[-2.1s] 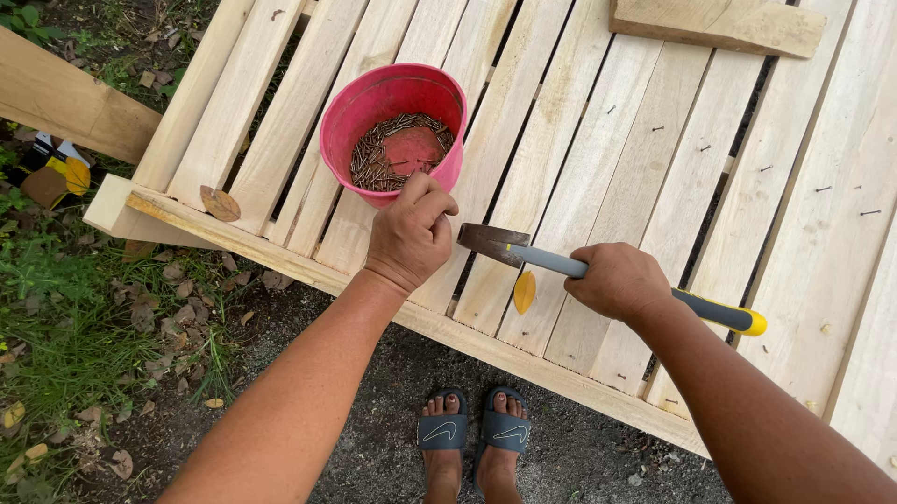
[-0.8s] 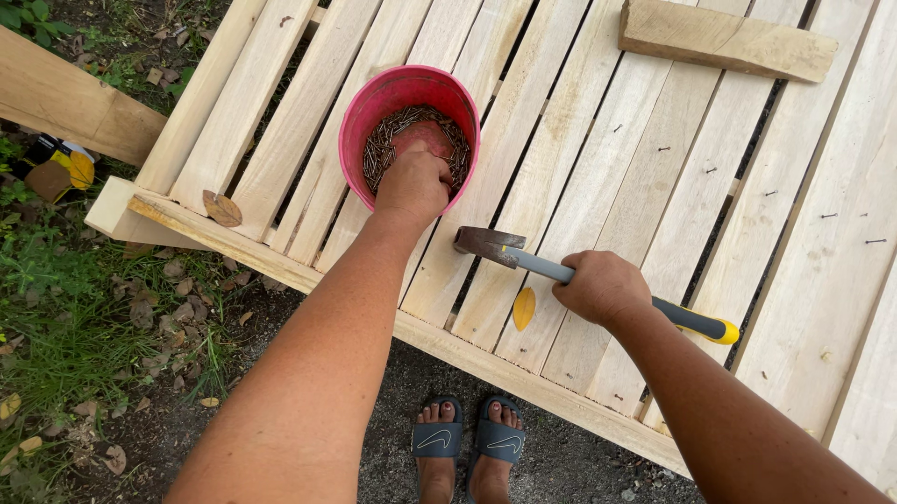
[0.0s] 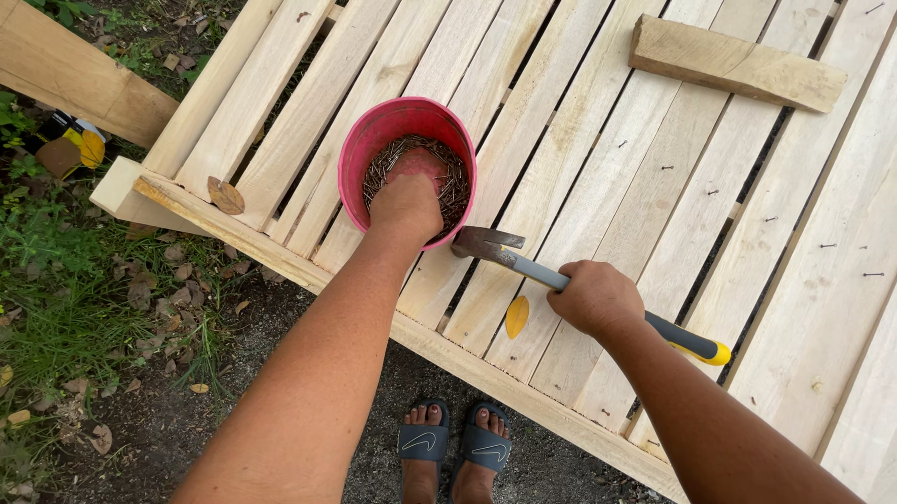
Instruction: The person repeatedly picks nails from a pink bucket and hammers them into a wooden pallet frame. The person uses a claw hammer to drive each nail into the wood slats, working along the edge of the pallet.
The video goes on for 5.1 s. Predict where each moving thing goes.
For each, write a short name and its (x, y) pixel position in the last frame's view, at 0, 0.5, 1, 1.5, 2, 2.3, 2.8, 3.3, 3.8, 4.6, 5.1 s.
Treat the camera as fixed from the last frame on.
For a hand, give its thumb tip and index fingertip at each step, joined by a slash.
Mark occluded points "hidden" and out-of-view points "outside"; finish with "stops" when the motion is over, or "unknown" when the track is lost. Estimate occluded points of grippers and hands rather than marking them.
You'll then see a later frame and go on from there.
claw hammer with grey and yellow handle: (572, 286) (574, 288) (548, 278) (550, 280) (552, 281) (565, 299) (571, 340) (571, 343) (572, 350) (566, 354) (565, 358)
pink bucket of nails: (408, 172) (409, 174) (386, 143) (372, 129) stops
small metal nail: hidden hidden hidden hidden (432, 176) (443, 195) (434, 309) (437, 312) (438, 319) hidden hidden
left hand: (422, 216)/(422, 207) (424, 225)/(423, 215) (426, 195)/(435, 190) (429, 174)/(435, 170) (434, 173)/(433, 168) (438, 200)/(437, 193) (433, 312)/(439, 309) (434, 316)/(439, 314) (432, 327)/(438, 322) (437, 323)/(436, 315) (428, 317)/(433, 315)
right hand: (555, 295)/(560, 294) (559, 296)/(562, 297) (529, 286)/(538, 282) (529, 283)/(538, 284) (532, 285)/(539, 291) (540, 308)/(553, 305) (548, 347)/(556, 344) (548, 350)/(557, 346) (546, 361)/(555, 360) (541, 368)/(549, 366) (547, 369)/(551, 370)

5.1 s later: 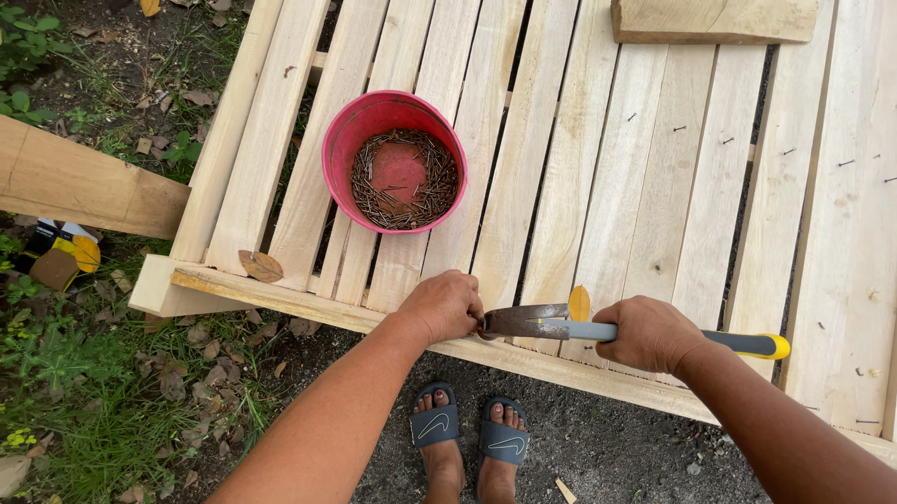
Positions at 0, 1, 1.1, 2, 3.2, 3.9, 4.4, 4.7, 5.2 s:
claw hammer with grey and yellow handle: (617, 333) (609, 321) (600, 321) (608, 322) (609, 322) (558, 278) (556, 274) stops
left hand: (473, 329)/(476, 325) (451, 288)/(484, 284) (451, 291)/(482, 284) (453, 287)/(484, 281) (456, 287)/(484, 280) (435, 230)/(435, 164) (434, 208)/(444, 201) (422, 191)/(422, 183) (401, 216)/(404, 213)
right hand: (603, 348)/(605, 348) (594, 345)/(597, 334) (587, 339)/(586, 332) (594, 340)/(594, 332) (599, 344)/(597, 337) (537, 290)/(541, 290) (538, 283)/(541, 284) stops

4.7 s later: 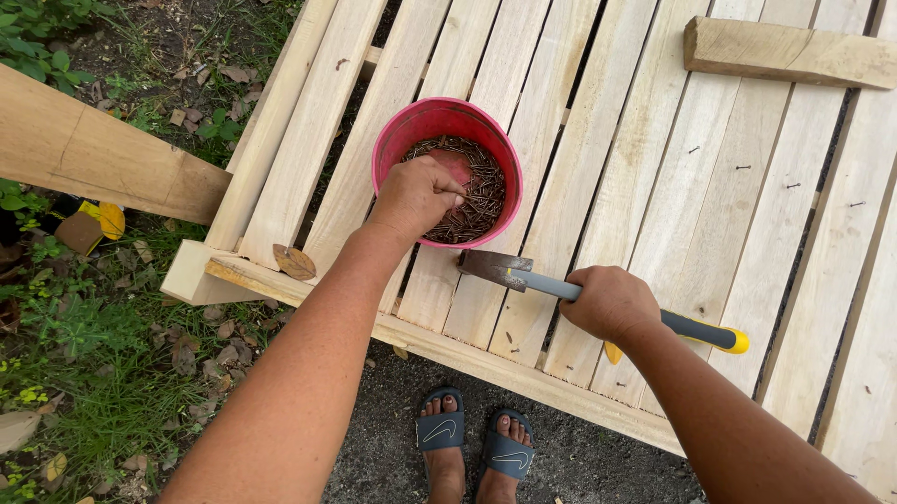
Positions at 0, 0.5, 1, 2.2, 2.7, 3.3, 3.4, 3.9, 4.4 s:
small metal nail: hidden hidden hidden (460, 181) (452, 186) (449, 162) (448, 171) (453, 218) (464, 288)
left hand: (460, 198)/(461, 190) (433, 220)/(436, 218) (461, 215)/(468, 211) (457, 172)/(457, 171) (446, 189)/(460, 177) (444, 162)/(455, 156) (441, 173)/(453, 143) (448, 222)/(474, 206) (443, 291)/(462, 290)
right hand: (566, 302)/(569, 302) (563, 302)/(570, 302) (563, 302)/(569, 299) (563, 304)/(571, 304) (563, 303)/(570, 302) (565, 302)/(573, 303) (565, 303)/(573, 301) (565, 303)/(572, 300) (583, 319)/(586, 310)

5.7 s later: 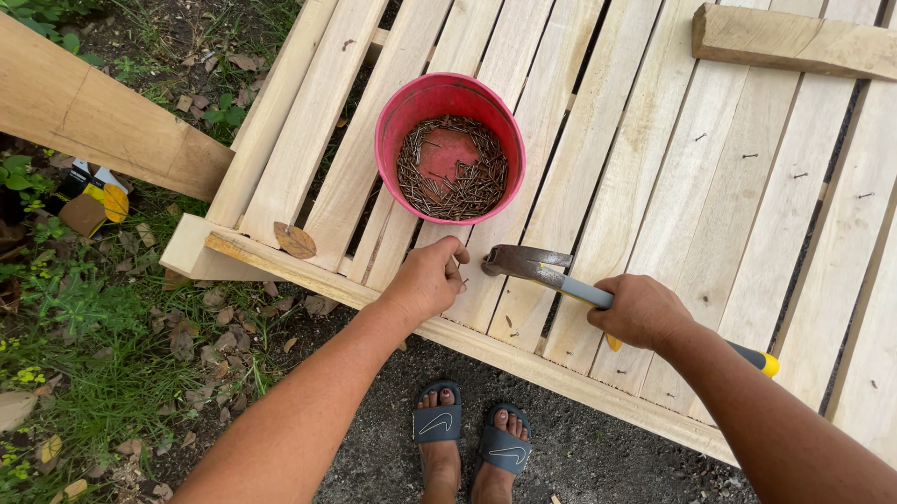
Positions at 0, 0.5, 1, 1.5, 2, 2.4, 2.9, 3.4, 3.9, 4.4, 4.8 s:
claw hammer with grey and yellow handle: (614, 301) (616, 298) (616, 303) (605, 333) (609, 329) (598, 324) (600, 310) (594, 312) (608, 317) (610, 310) (604, 310)
small metal nail: (460, 274) (467, 301) (469, 306) (464, 309) hidden hidden hidden hidden hidden hidden hidden
left hand: (462, 285)/(461, 265) (466, 308)/(472, 306) (462, 316)/(467, 312) (459, 320)/(459, 307) (441, 295)/(475, 290) (437, 278)/(466, 275) (443, 278)/(469, 274) (450, 285)/(469, 276) (443, 280)/(469, 275) (441, 280)/(469, 276) (455, 284)/(467, 278)
right hand: (592, 318)/(598, 308) (594, 317)/(600, 304) (595, 319)/(599, 306) (587, 346)/(590, 344) (589, 343)/(592, 335) (579, 340)/(583, 334) (583, 326)/(584, 322) (584, 329)/(581, 321) (595, 330)/(591, 331) (596, 324)/(593, 320) (583, 328)/(583, 318)

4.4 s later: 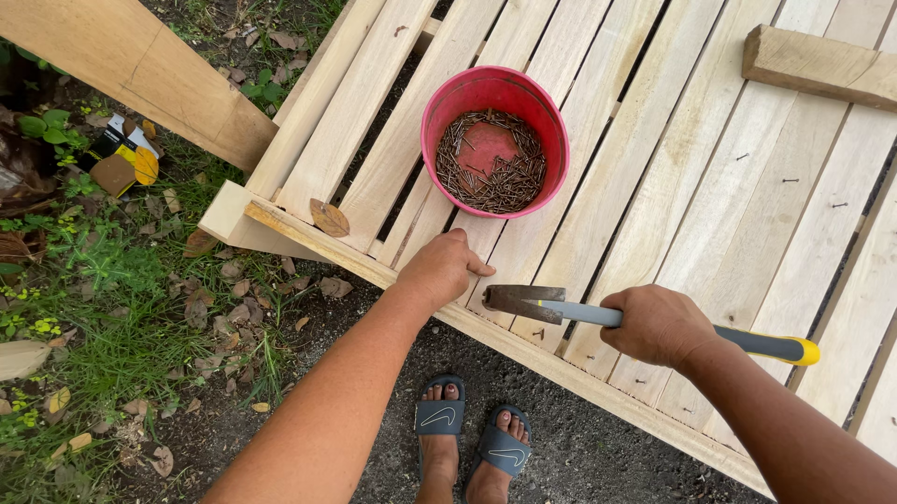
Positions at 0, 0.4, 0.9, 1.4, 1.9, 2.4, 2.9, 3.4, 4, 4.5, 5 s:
claw hammer with grey and yellow handle: (628, 321) (622, 321) (607, 283) (599, 283) (596, 280) (595, 273) (598, 264) (600, 263) (598, 274) (603, 281) (601, 316)
small metal nail: hidden hidden hidden hidden (513, 153) (505, 149) (465, 195) (453, 279) (459, 283) stops
left hand: (462, 274)/(489, 274) (475, 280)/(488, 275) (480, 181)/(500, 164) (517, 201)/(542, 193) (512, 155)/(516, 151) (498, 150)/(509, 147) (457, 193)/(464, 186) (448, 282)/(455, 277) (455, 285)/(462, 284) (456, 299)/(459, 292) (451, 300)/(453, 292)
right hand: (613, 333)/(610, 329) (599, 336)/(598, 327) (583, 291)/(586, 287) (575, 287)/(579, 288) (575, 285)/(579, 282) (576, 281)/(581, 278) (575, 276)/(580, 266) (578, 278)/(582, 268) (574, 287)/(581, 277) (578, 295)/(586, 285) (577, 332)/(582, 319)

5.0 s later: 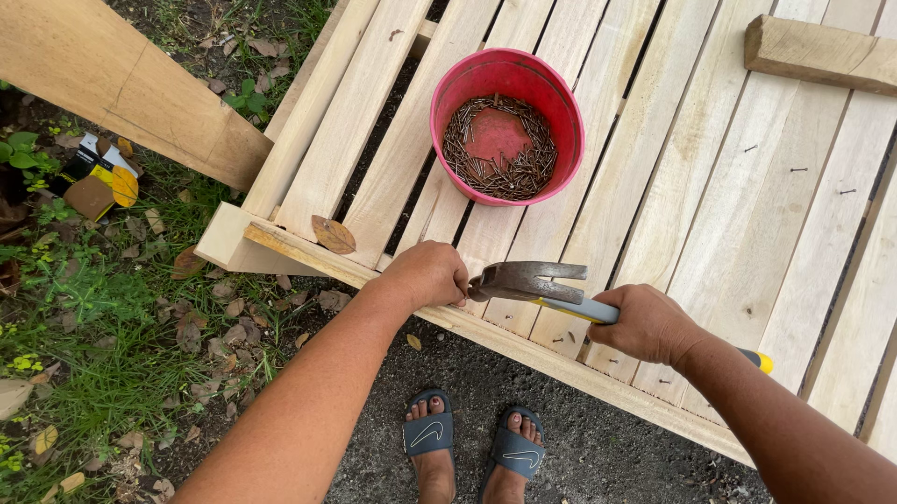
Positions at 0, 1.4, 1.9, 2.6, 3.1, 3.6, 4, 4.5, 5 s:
claw hammer with grey and yellow handle: (611, 314) (599, 310) (594, 297) (589, 297) (600, 260) (604, 268) (602, 269) (604, 266) (605, 258)
small metal nail: hidden hidden hidden hidden hidden hidden (529, 160) (524, 160) (477, 152)
left hand: (459, 308)/(460, 299) (442, 258)/(464, 261) (442, 259)/(464, 260) (447, 238)/(461, 241) (496, 161)/(518, 145) (519, 185)/(541, 175) (528, 160)/(535, 149) (521, 162)/(522, 154) (474, 143)/(474, 142)
right hand: (588, 332)/(591, 318) (589, 327)/(589, 327) (582, 314)/(577, 306) (573, 312)/(570, 305) (582, 267)/(581, 267) (576, 269)/(584, 275) (576, 271)/(590, 282) (583, 268)/(590, 275) (584, 265)/(587, 267)

